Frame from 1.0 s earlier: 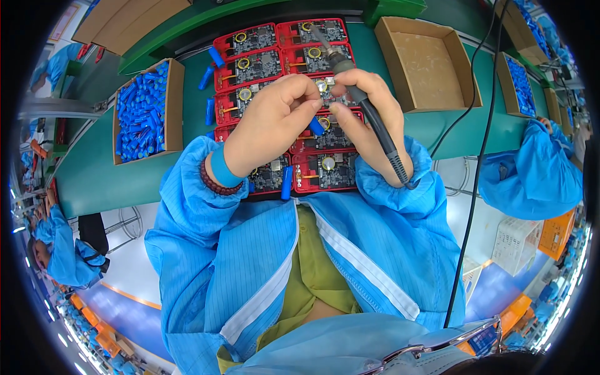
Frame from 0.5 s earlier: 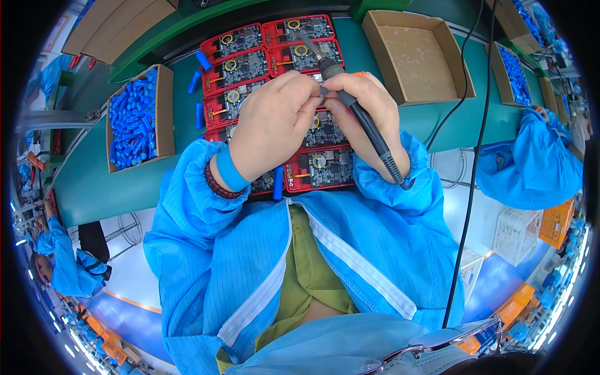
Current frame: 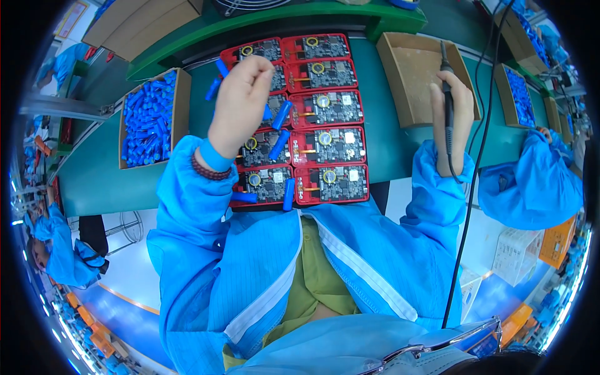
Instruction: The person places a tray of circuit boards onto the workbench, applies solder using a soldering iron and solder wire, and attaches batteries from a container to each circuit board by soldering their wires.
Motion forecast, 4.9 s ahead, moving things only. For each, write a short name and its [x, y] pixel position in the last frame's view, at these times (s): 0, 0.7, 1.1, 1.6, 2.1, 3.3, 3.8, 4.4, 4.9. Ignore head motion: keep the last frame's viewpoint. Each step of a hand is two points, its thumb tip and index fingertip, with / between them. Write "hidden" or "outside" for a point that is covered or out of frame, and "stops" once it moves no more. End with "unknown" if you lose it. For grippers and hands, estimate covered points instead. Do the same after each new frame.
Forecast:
black soldering iron: [448, 105] [381, 64] [376, 66] [375, 67] [376, 67] [383, 68] [440, 98] [435, 101] [426, 99]
blue cylindrical battery with wires: [266, 112] hidden hidden hidden hidden hidden [277, 75] stops
left hand: [269, 72]/[270, 73] [296, 63]/[292, 65] [297, 65]/[294, 65] [298, 65]/[294, 65] [298, 65]/[294, 65] [298, 65]/[295, 67] [254, 81]/[249, 70] [130, 137]/[126, 138] [127, 118]/[130, 114]
right hand: [434, 88]/[442, 76] [352, 53]/[347, 59] [347, 56]/[344, 62] [345, 58]/[342, 63] [349, 56]/[344, 60] [377, 63]/[364, 54] [449, 100]/[435, 84] [443, 100]/[427, 84] [428, 106]/[415, 88]

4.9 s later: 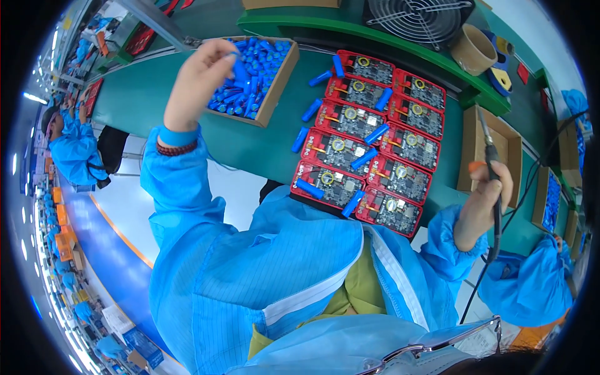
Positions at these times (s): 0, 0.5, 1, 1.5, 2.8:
black soldering iron: [493, 173] [433, 162] [434, 154] [431, 157] [440, 162]
blue cylindrical battery with wires: [240, 72] [402, 143] [403, 138] [403, 149] hidden
left hand: [229, 59]/[232, 57] [397, 143]/[407, 135] [398, 140]/[405, 131] [395, 145]/[403, 131] [405, 148]/[406, 145]
right hand: [493, 180]/[488, 161] [406, 158]/[421, 134] [412, 151]/[423, 131] [410, 153]/[419, 134] [423, 153]/[433, 140]

